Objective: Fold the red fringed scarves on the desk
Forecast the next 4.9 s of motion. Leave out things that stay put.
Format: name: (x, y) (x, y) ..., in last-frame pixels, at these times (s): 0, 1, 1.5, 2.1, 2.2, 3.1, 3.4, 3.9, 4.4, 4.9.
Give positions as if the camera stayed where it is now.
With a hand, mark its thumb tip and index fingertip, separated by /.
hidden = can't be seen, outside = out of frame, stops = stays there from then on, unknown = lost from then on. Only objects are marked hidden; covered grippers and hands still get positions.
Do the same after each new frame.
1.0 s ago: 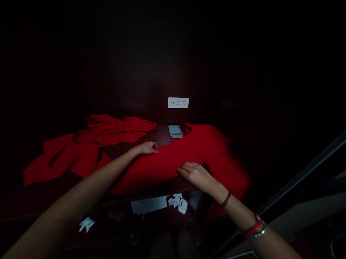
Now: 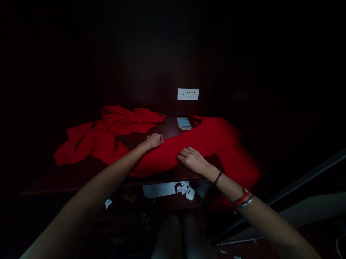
red fringed scarf: (170, 151) (199, 137) (195, 144) (182, 144) (181, 144) (183, 147) (184, 149) (188, 152) (188, 147) (190, 149)
left hand: (163, 142)/(162, 142) (216, 106)/(220, 103) (213, 119)/(213, 114) (164, 159)/(174, 153) (161, 158)/(171, 154) (165, 163)/(173, 164) (178, 150)/(179, 152) (201, 129)/(198, 126) (205, 125)/(203, 121) (203, 123)/(202, 119)
right hand: (181, 160)/(178, 158) (244, 124)/(240, 120) (241, 132)/(238, 128) (226, 138)/(229, 132) (226, 136)/(231, 130) (230, 136)/(231, 129) (229, 141)/(226, 134) (230, 141)/(227, 135) (228, 139)/(226, 133) (220, 143)/(217, 133)

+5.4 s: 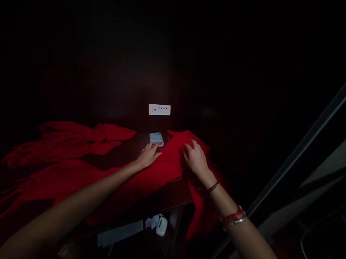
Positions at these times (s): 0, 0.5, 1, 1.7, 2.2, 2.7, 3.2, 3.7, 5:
red fringed scarf: (151, 176) (149, 176) (151, 174) (155, 176) (155, 174) (148, 174) (158, 170) (165, 165) (165, 168)
left hand: (161, 153)/(161, 145) (138, 181)/(142, 167) (140, 182)/(143, 168) unknown
right hand: (183, 152)/(183, 145) (174, 149)/(175, 141) (179, 134)/(179, 136) (187, 132)/(188, 128) (184, 137)/(185, 132) (195, 140)/(195, 135) (209, 148)/(209, 146) (206, 151)/(209, 146) (191, 151)/(198, 143)

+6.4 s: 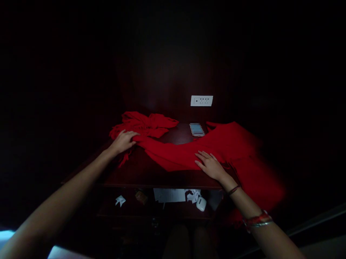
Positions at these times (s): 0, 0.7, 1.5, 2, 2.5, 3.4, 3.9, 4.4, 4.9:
red fringed scarf: (187, 155) (199, 147) (197, 147) (194, 155) (195, 155) (191, 151) (191, 149) (188, 150) (190, 147)
left hand: (137, 141)/(140, 135) (156, 130)/(153, 123) (160, 126)/(160, 121) (169, 142)/(170, 134) (170, 142)/(170, 134) (120, 123)/(118, 117) (146, 134)/(146, 133) (151, 152)/(156, 143) (166, 146)/(170, 147)
right hand: (196, 162)/(195, 154) (168, 149)/(173, 146) (171, 133)/(171, 131) (185, 128)/(184, 129) (191, 126)/(189, 125) (182, 141)/(181, 142) (198, 149)/(193, 146) (193, 146)/(192, 145) (201, 163)/(190, 151)

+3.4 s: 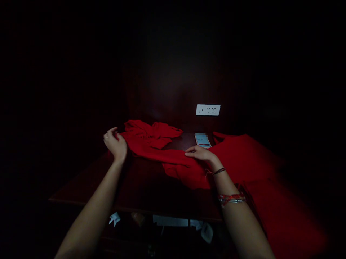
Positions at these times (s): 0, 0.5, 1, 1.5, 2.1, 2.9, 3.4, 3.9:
red fringed scarf: (196, 168) (196, 164) (192, 166) (195, 163) (196, 162) (196, 160) (195, 165) (192, 174)
left hand: (120, 133)/(118, 127) (146, 146)/(147, 145) (150, 168)/(157, 157) (167, 160)/(172, 161) (184, 164)/(183, 159) (168, 160)/(173, 155) (94, 158)/(101, 150) (85, 170)/(102, 161)
right hand: (186, 155)/(185, 156) (204, 165)/(198, 161) (198, 161)/(197, 159) (207, 183)/(195, 168) (205, 162)/(202, 163) (211, 164)/(209, 166) (212, 171)/(212, 174) (205, 171)/(203, 172)

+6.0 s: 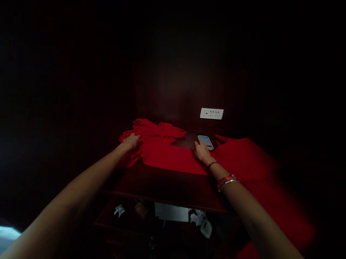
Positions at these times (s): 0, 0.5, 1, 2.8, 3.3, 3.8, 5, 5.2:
left hand: (137, 144)/(140, 138) (134, 150)/(131, 143) (135, 150)/(135, 146) (126, 139)/(122, 136) (107, 152)/(108, 149) unknown
right hand: (194, 148)/(194, 144) (178, 162)/(177, 156) (176, 165)/(175, 157) unknown

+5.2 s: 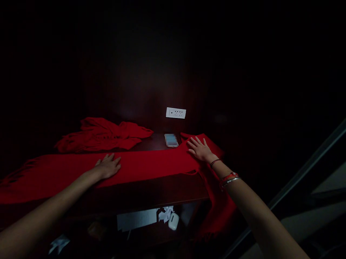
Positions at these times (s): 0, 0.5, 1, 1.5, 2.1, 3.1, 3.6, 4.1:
left hand: (123, 163)/(123, 156) (158, 159)/(156, 152) (148, 159)/(148, 153) (140, 160)/(140, 153) (135, 159)/(136, 153) (135, 160)/(136, 153) (135, 158)/(134, 153) (133, 159)/(131, 154)
right hand: (187, 151)/(186, 143) (196, 145)/(195, 138) (173, 175)/(168, 167) (168, 175)/(164, 166) (165, 160)/(165, 154) (196, 139)/(196, 134) (157, 173)/(155, 164) (161, 175)/(158, 164)

